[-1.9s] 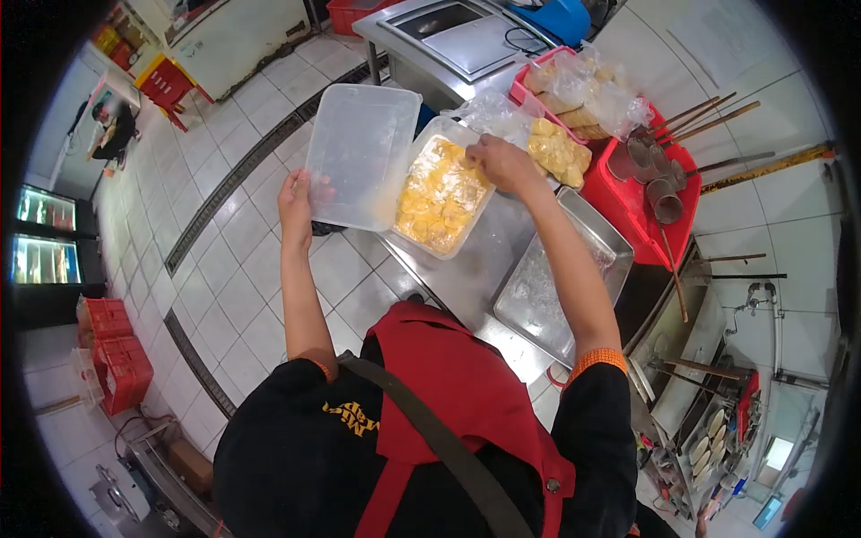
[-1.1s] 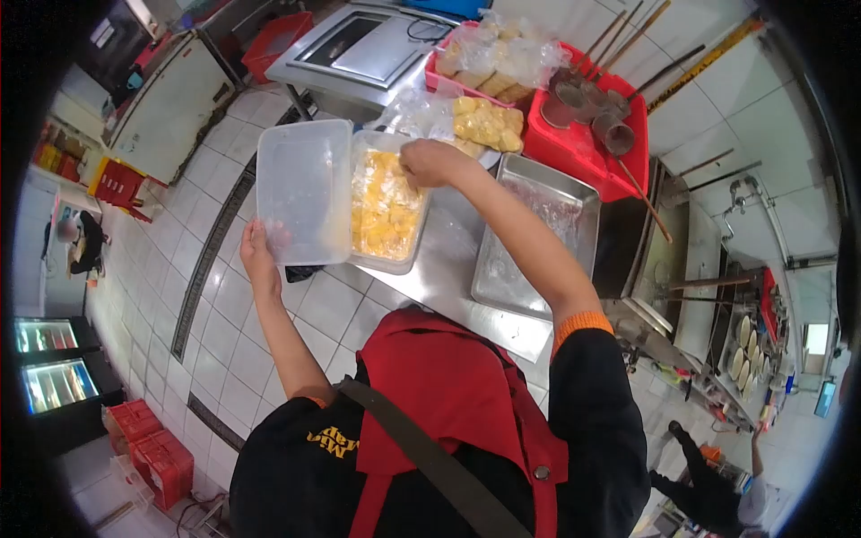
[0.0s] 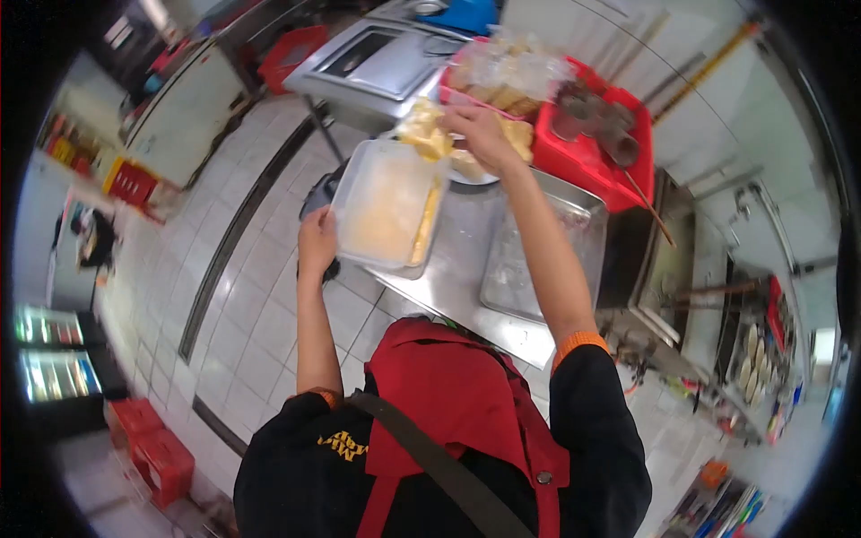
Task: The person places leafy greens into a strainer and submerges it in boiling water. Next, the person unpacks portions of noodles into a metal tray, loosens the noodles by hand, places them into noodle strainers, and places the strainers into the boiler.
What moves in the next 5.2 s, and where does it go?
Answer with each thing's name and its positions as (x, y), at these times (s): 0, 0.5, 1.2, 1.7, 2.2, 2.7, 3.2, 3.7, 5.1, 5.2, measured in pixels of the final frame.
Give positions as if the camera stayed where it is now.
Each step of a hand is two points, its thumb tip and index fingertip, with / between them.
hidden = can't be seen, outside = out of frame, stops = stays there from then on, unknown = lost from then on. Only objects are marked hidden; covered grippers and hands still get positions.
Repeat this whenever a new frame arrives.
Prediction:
translucent plastic container lid: (386, 204) (407, 202) stops
yellow noodle portion: (421, 126) (589, 234) (671, 302) (678, 308) (678, 308) (678, 308) hidden hidden hidden hidden
yellow noodle portion: (430, 139) (572, 242) (654, 312) (643, 308) (643, 308) (643, 308) (643, 308) (643, 308) hidden hidden
thin metal tongs: hidden hidden hidden (716, 370) (737, 359) (697, 326) (707, 328) (708, 326) (699, 297) (701, 298)
left hand: (327, 213)/(323, 206) (577, 223)/(574, 218) (668, 306)/(667, 288) (725, 302)/(722, 294) (734, 283)/(723, 295) (721, 284)/(710, 291) (732, 283)/(721, 293) (721, 276)/(708, 283) (720, 294)/(708, 293) (724, 294)/(711, 297)
right hand: (438, 123)/(433, 126) (613, 260)/(614, 256) (691, 327)/(691, 323) (718, 383)/(714, 392) (740, 353)/(737, 356) (696, 326)/(694, 324) (705, 326)/(704, 324) (703, 321)/(701, 320) (697, 297)/(695, 295) (700, 298)/(699, 296)

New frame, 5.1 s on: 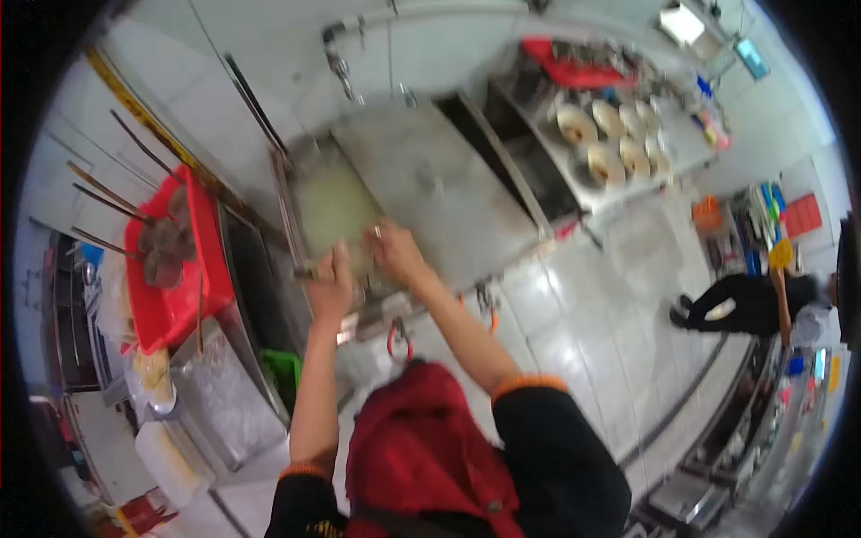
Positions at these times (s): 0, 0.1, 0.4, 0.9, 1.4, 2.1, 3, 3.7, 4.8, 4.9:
bunch of wooden-handled noodle strainers: (343, 280) (342, 275) (353, 274) (346, 274) (340, 271) (331, 266) stops
thin metal tongs: (375, 239) (372, 243) (383, 241) (429, 251) (470, 256) (554, 193) hidden hidden hidden hidden
clear plastic bag of noodles: (156, 395) (156, 395) (156, 395) (156, 395) (156, 395) (156, 395) (158, 383) (135, 383) (183, 424) (201, 415)
left hand: (343, 248)/(342, 257) (342, 246)/(345, 261) (351, 239)/(352, 251) (341, 230)/(342, 254) (321, 216)/(321, 242) (276, 341)/(259, 315) (130, 395)/(127, 386) (105, 383)/(107, 376) (158, 460)/(153, 430) (174, 446)/(168, 419)
right hand: (369, 247)/(369, 244) (368, 249)/(368, 245) (374, 246)/(376, 241) (413, 261)/(415, 254) (475, 253)/(474, 252) (571, 190)/(562, 187) (443, 340)/(442, 336) (306, 439)/(314, 426) (169, 456)/(165, 421) (185, 447)/(188, 415)

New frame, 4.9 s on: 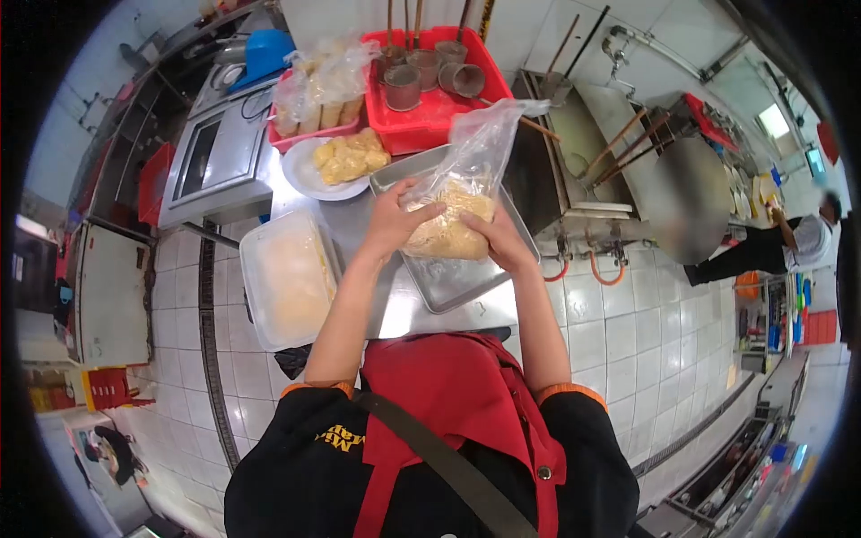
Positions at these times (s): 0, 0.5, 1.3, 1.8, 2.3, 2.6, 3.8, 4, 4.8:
clear plastic bag of noodles: (455, 208) (461, 221) (444, 224) (463, 237) (456, 230) (463, 231) (335, 144) (299, 144) (305, 172)
left hand: (444, 208)/(428, 185) (450, 186)/(441, 157) (424, 208)/(433, 191) (453, 235)/(474, 207) (444, 221)/(460, 198) (437, 240)/(426, 202) (311, 117)/(315, 112) (279, 114)/(282, 116) (324, 149)/(299, 129)
right hand: (467, 213)/(468, 191) (464, 242)/(479, 204) (450, 224)/(448, 221) (460, 228)/(456, 226) (463, 235)/(457, 222) (475, 243)/(469, 216) (482, 221)/(478, 209) (470, 234)/(471, 222) (481, 231)/(485, 218)

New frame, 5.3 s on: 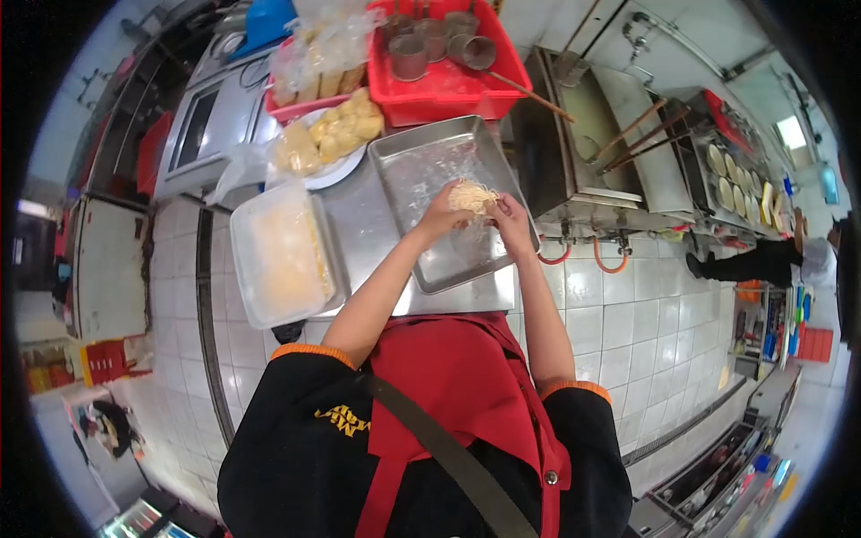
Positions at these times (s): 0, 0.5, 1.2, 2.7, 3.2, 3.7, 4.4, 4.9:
pale noodle portion: (471, 199) (472, 187) (474, 188) (455, 221) (465, 183) (461, 214) (462, 152) (440, 136)
wooden-handled mesh noodle strainer: (472, 51) (472, 51) (472, 51) (472, 51) (472, 51) (472, 51) (472, 51) (447, 59)
left hand: (471, 209)/(466, 187) (466, 195)/(467, 175) (452, 177)/(460, 162) (443, 208)/(448, 192) (458, 181)/(465, 163) (434, 212)/(441, 192) (527, 102)/(537, 85) outside
right hand: (487, 203)/(487, 198) (488, 194)/(492, 175) (483, 191)/(487, 165) (464, 226)/(465, 197) (488, 191)/(486, 165) (486, 229)/(492, 204) (432, 158)/(461, 127) (430, 142)/(445, 129)

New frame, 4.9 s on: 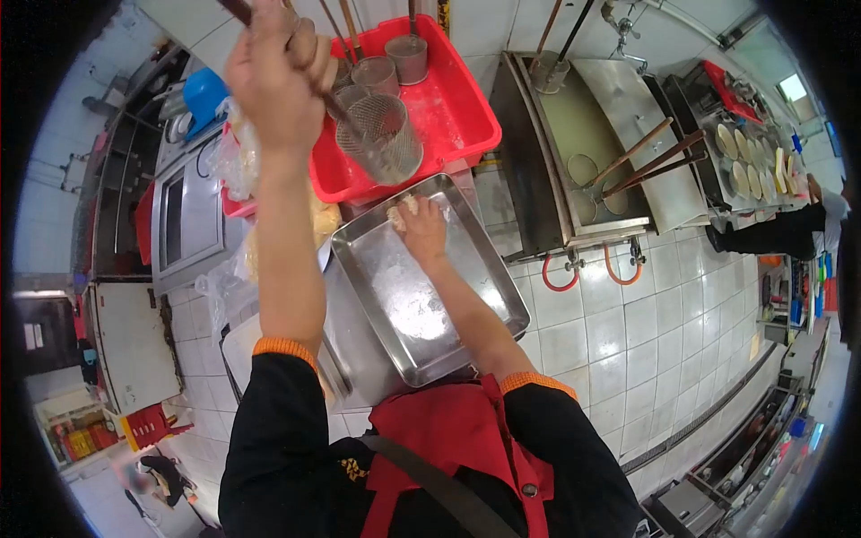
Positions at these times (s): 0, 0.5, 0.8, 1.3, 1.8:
pale noodle portion: (406, 211) (435, 263) (414, 318) (646, 204) (593, 120)
wooden-handled mesh noodle strainer: (381, 139) (406, 300) (413, 307) (559, 155) (559, 113)
left hand: (256, 14)/(281, 58) (361, 284)/(356, 310) (369, 298)/(363, 323) (659, 60)/(627, 113) (582, 56)/(572, 66)
right hand: (396, 220)/(410, 201) (430, 265)/(439, 247) (426, 315)/(426, 285) (636, 292)/(647, 275) (674, 358)/(672, 355)

